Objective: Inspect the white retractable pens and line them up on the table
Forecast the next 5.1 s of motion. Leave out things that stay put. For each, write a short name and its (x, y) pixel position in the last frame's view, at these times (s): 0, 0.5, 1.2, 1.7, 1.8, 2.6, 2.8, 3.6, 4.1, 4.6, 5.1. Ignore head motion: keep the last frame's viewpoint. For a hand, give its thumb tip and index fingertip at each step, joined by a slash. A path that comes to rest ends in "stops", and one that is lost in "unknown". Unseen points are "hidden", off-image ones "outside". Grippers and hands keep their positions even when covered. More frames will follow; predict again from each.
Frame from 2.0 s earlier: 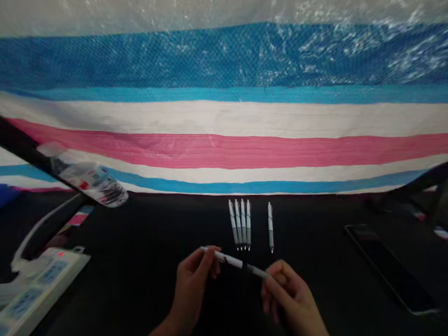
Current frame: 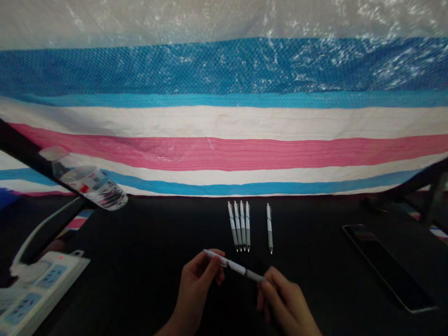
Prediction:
white retractable pen with grey grip: (237, 267) (236, 267) (236, 268) (227, 271) (227, 272) (226, 270) (226, 268) (230, 226) stops
white retractable pen with grey grip: (270, 228) (270, 228) (270, 228) (270, 228) (270, 228) (270, 228) (270, 228) (270, 228) (269, 226) (280, 254) (253, 278)
left hand: (221, 255)/(224, 257) (219, 254)/(224, 257) (227, 261)/(226, 255) (226, 254)/(218, 230) (227, 254)/(221, 233) (225, 251)/(215, 231) (224, 248)/(214, 230) (228, 218)/(225, 207) (235, 274)/(238, 262) (228, 274)/(231, 264) (239, 290)/(235, 257)
right hand: (259, 282)/(257, 301) (261, 280)/(254, 287) (258, 279)/(255, 314) (253, 291)/(241, 288) (252, 293)/(242, 291) (251, 293)/(241, 292) (251, 293)/(241, 294) (258, 282)/(249, 278) (274, 258)/(260, 248) (286, 271)/(284, 269) (279, 260)/(285, 272)

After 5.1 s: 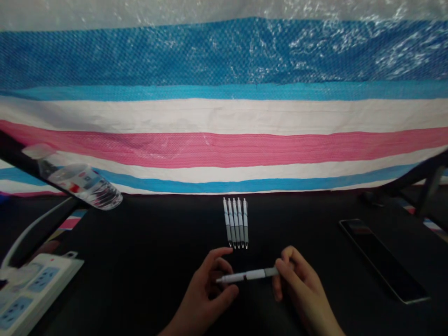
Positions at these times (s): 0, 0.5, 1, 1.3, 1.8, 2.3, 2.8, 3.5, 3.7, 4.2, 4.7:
white retractable pen with grey grip: (251, 275) (242, 273) (240, 272) (241, 265) (239, 262) (239, 261) (238, 254) (238, 255) (238, 260) (237, 268) (235, 263)
left hand: (236, 288)/(233, 254) (228, 270)/(226, 273) (226, 265)/(224, 272) (224, 262)/(224, 264) (221, 260)/(222, 259) (220, 258)/(222, 258) (210, 251)/(212, 251) (209, 250)/(210, 251) (217, 257)/(217, 258) (223, 264)/(221, 265) (220, 257)/(219, 260)
right hand: (277, 257)/(283, 268) (262, 269)/(256, 277) (263, 279)/(258, 274) (267, 264)/(265, 284) (269, 258)/(264, 281) (271, 260)/(265, 266) (281, 255)/(278, 256) (284, 256)/(279, 254) (271, 265)/(266, 264) (268, 268)/(270, 306) (264, 270)/(255, 276)

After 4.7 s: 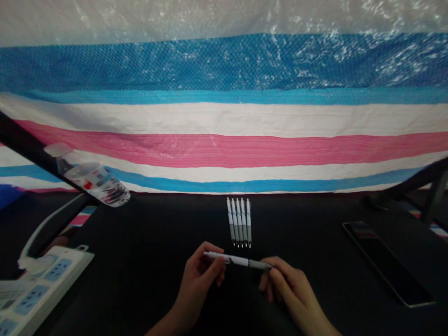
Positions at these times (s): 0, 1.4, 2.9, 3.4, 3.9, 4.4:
white retractable pen with grey grip: (239, 260) (228, 268) (224, 263) (221, 241) (227, 222) (227, 222)
left hand: (224, 254)/(223, 257) (227, 253)/(219, 226) (222, 247)/(214, 229) (220, 228)/(211, 209) (226, 215)/(220, 199) (224, 230)/(230, 218)
right hand: (267, 267)/(258, 274) (256, 288)/(244, 279) (256, 287)/(245, 282) (256, 275)/(246, 274) (260, 267)/(251, 266) (266, 255)/(258, 248)

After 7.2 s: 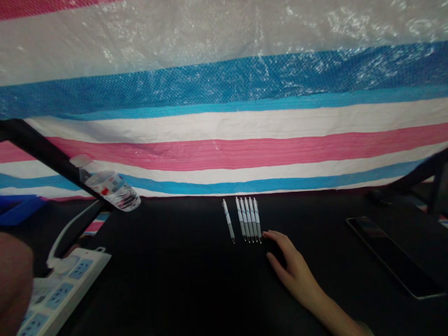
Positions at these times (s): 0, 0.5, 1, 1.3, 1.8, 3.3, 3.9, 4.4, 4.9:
white retractable pen with grey grip: (240, 219) (240, 219) (240, 219) (240, 219) (253, 219) stops
white retractable pen with grey grip: (229, 221) (229, 221) (229, 221) (229, 221) (246, 220) (248, 217) (241, 228) (243, 225) (239, 239)
white retractable pen with grey grip: (245, 219) (245, 219) (245, 219) (245, 219) (257, 219) stops
white retractable pen with grey grip: (249, 219) (249, 219) (249, 219) (249, 219) (261, 220) stops
white retractable pen with grey grip: (253, 219) (253, 219) (253, 219) (253, 219) (264, 220) stops
white retractable pen with grey grip: (258, 220) (258, 220) (258, 220) (258, 220) (268, 220) stops
right hand: (271, 253)/(264, 234) (270, 253)/(264, 236) (271, 253)/(262, 237) (271, 249)/(264, 231) (278, 240)/(270, 224) (277, 243)/(270, 220) (281, 232)/(276, 223) (247, 241)/(241, 254) (245, 259)/(236, 264)

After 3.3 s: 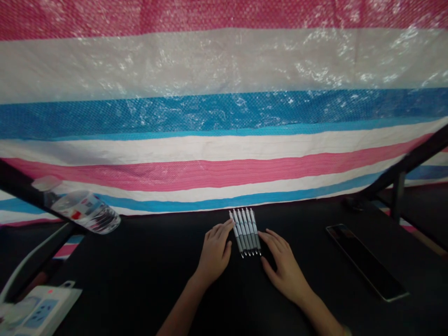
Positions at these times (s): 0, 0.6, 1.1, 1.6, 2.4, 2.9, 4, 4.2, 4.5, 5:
white retractable pen with grey grip: (237, 233) (230, 246) (231, 245) (227, 260) (231, 256) (229, 258) (227, 258) (226, 259) (219, 256) (219, 257)
left hand: (227, 243)/(236, 225) (225, 243)/(236, 245) (224, 236)/(232, 226) (227, 238)/(231, 235) (231, 239)/(232, 241) (229, 239)/(232, 236) (227, 235)/(230, 233) (225, 234)/(228, 231) (213, 226)/(215, 222) (211, 226)/(213, 223)
right hand: (266, 258)/(258, 235) (269, 248)/(264, 238) (236, 262)/(230, 276) (234, 283)/(224, 287) (231, 283)/(233, 296) (235, 273)/(227, 288) (233, 280)/(228, 291) (231, 290)/(234, 294) (228, 304)/(233, 302) (229, 305)/(234, 303)

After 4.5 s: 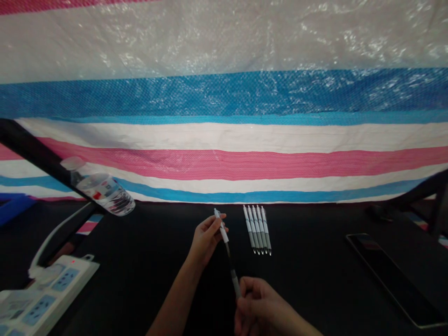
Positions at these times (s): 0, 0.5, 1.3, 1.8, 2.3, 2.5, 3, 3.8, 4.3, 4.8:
white retractable pen with grey grip: (228, 250) (228, 251) (238, 250) (238, 251) (239, 251) (238, 250) (239, 248) (234, 247) (232, 244) (231, 238)
left hand: (223, 219)/(224, 215) (221, 218)/(223, 216) (237, 229)/(240, 227) (237, 230)/(241, 227) (238, 230)/(241, 227) (237, 230)/(240, 226) (237, 229)/(240, 223) (233, 227)/(227, 216) (230, 223)/(223, 214) (229, 223)/(222, 210)
right hand: (235, 299)/(239, 297) (235, 300)/(240, 298) (245, 267)/(235, 281) (242, 272)/(239, 281) (242, 276)/(242, 285) (246, 267)/(236, 279) (244, 267)/(237, 283) (245, 265)/(240, 269) (244, 266)/(240, 269) (242, 278)/(238, 258)

